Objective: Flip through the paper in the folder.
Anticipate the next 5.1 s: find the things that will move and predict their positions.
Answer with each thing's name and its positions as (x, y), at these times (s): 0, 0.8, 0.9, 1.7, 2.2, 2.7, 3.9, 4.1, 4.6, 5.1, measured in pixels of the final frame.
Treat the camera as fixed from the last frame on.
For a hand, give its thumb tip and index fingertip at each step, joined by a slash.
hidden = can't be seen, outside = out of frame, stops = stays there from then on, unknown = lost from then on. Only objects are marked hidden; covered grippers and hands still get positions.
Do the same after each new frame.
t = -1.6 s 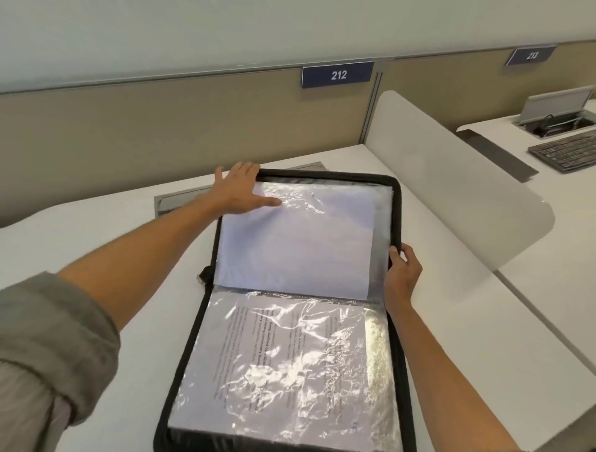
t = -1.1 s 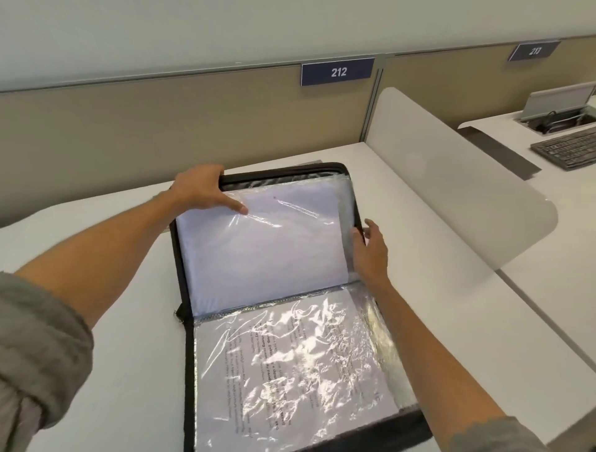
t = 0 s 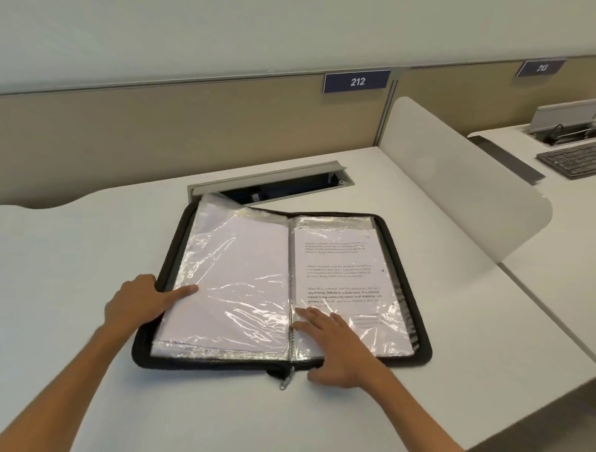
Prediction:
black zip document folder: (291, 289) (304, 302) (305, 303) (304, 296) (311, 293) stops
printed sheet in plastic sleeve: (346, 281) (346, 281) (346, 281) (346, 281) (384, 287) (337, 274) (352, 273) stops
left hand: (197, 288)/(158, 301) (201, 331)/(159, 313) (236, 335)/(200, 306) (312, 381)/(284, 332) (337, 334)/(316, 317) (330, 288)/(317, 318) (242, 336)/(234, 303) (244, 337)/(234, 305) (243, 334)/(208, 299) (254, 336)/(220, 304)
right hand: (312, 369)/(292, 322) (370, 310)/(398, 287) (375, 305)/(405, 281) (386, 306)/(399, 292) (394, 307)/(419, 280) (340, 321)/(335, 313) (360, 316)/(378, 291) (361, 314)/(378, 289) (362, 312)/(378, 290) (372, 309)/(384, 288)

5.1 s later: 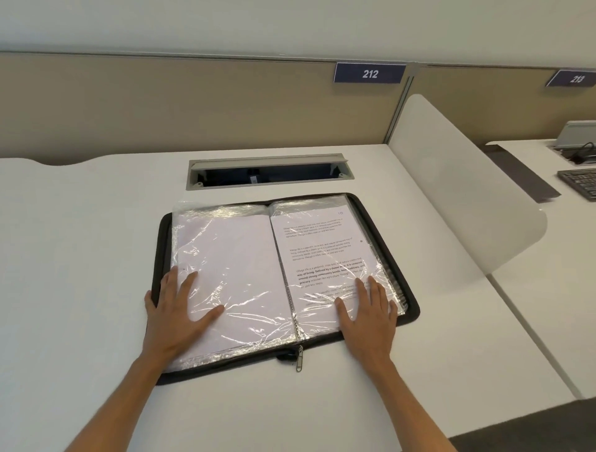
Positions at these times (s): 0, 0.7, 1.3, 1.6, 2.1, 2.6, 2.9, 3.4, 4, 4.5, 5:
printed sheet in plastic sleeve: (229, 281) (229, 281) (237, 266) (236, 263) (239, 253) (331, 249) (335, 260) stops
printed sheet in plastic sleeve: hidden hidden (236, 283) (236, 283) (236, 283) (236, 283) (236, 283) (236, 283) (236, 283) (235, 283) (247, 266)
left hand: (219, 307)/(195, 273) (206, 294)/(193, 272) (197, 231)/(186, 239) (194, 211)/(185, 217) (193, 191)/(199, 204) (268, 259)/(264, 255) (306, 292)/(289, 262) (302, 297)/(288, 266) (211, 295)/(186, 275) (182, 294)/(170, 272) (189, 298)/(176, 278)
right hand: (342, 300)/(360, 282) (225, 325)/(229, 295) (236, 304)/(226, 287) (225, 316)/(230, 280) (249, 289)/(243, 273) (386, 257)/(377, 253) (353, 266)/(378, 243) (355, 289)/(371, 266) (232, 325)/(239, 291) (210, 328)/(216, 297) (267, 277)/(258, 277)

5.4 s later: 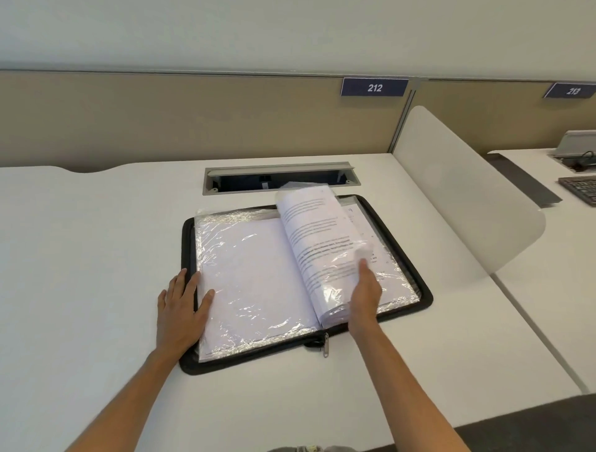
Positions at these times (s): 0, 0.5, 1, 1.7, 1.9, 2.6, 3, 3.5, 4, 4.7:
printed sheet in plastic sleeve: (323, 250) (352, 259) (351, 258) (351, 258) (351, 258) (351, 258) (351, 258) (351, 258) (351, 258) hidden
printed sheet in plastic sleeve: (251, 281) (251, 281) (251, 281) (251, 281) (251, 281) (251, 281) (251, 281) (251, 273) (295, 248) (350, 258)
left hand: (209, 293)/(196, 277) (254, 289)/(247, 272) (302, 341)/(279, 290) (301, 339)/(281, 288) (300, 338)/(280, 289) (292, 327)/(279, 290) (216, 301)/(196, 281) (198, 297)/(194, 281) (206, 300)/(195, 283) (207, 301)/(195, 283)
right hand: (361, 261)/(352, 261) (389, 274)/(391, 272) (395, 282)/(413, 259) (362, 290)/(376, 270) (363, 289)/(376, 270) (355, 295)/(363, 277) (262, 319)/(268, 296) (237, 313)/(235, 290) (320, 274)/(319, 269) (392, 284)/(416, 270)

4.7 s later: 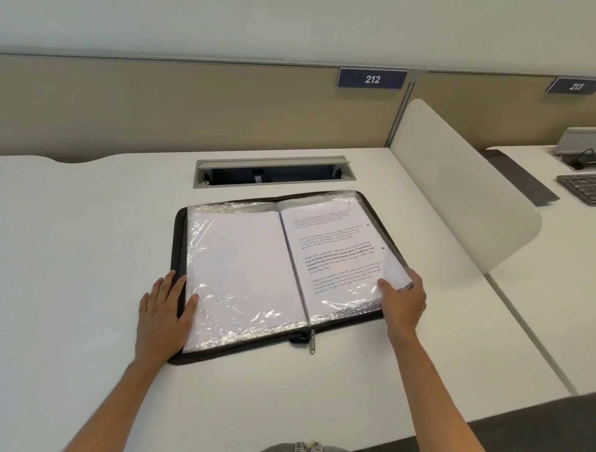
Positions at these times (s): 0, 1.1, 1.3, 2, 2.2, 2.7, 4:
printed sheet in plastic sleeve: (340, 256) (329, 250) (329, 250) (329, 250) (329, 250) (329, 250) hidden
printed sheet in plastic sleeve: (241, 275) (241, 275) (241, 275) (243, 264) (245, 259) (306, 251) (337, 254)
right hand: (383, 283)/(409, 269) (303, 294)/(313, 271) (234, 318)/(238, 296) (228, 288)/(225, 290) (259, 276)/(257, 279) (345, 261)/(340, 259) (275, 297)/(291, 267)

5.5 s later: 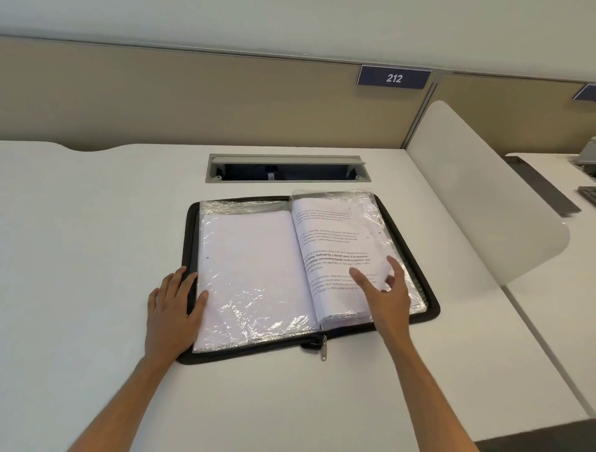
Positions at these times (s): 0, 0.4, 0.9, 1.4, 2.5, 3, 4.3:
printed sheet in plastic sleeve: (339, 261) (353, 262) (361, 261) (361, 261) (361, 261) (361, 261) hidden
printed sheet in plastic sleeve: (252, 276) (252, 276) (252, 276) (252, 276) (299, 259) (298, 265) (361, 262)
right hand: (356, 270)/(387, 256) (390, 294)/(419, 267) (362, 294)/(391, 279) (239, 324)/(251, 286) (318, 260)/(345, 243) (347, 276)/(356, 275) (327, 290)/(347, 269)

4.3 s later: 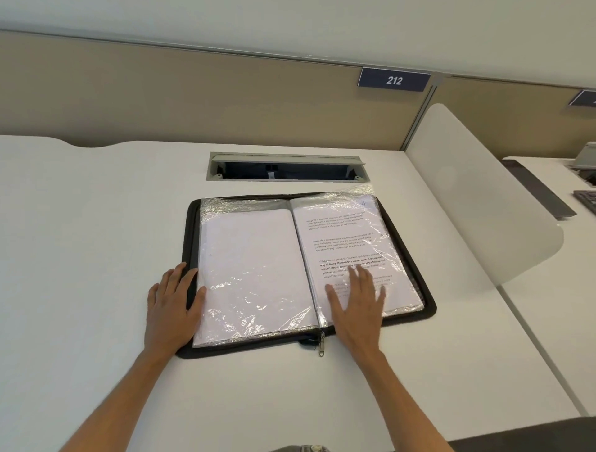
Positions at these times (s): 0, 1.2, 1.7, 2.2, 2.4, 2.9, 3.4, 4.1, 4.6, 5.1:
printed sheet in plastic sleeve: (251, 271) (302, 244) (298, 258) (351, 258) stops
printed sheet in plastic sleeve: hidden (249, 271) (249, 271) (249, 271) (249, 271) (249, 271) (249, 271) (249, 271) (256, 255) (290, 248)
right hand: (325, 287)/(345, 267) (324, 260)/(353, 243) (328, 282)/(354, 271) (398, 290)/(420, 273) (384, 281)/(408, 265) (365, 296)/(387, 278) (341, 302)/(353, 281) (210, 319)/(222, 282) (274, 278)/(266, 270) (325, 276)/(305, 257)

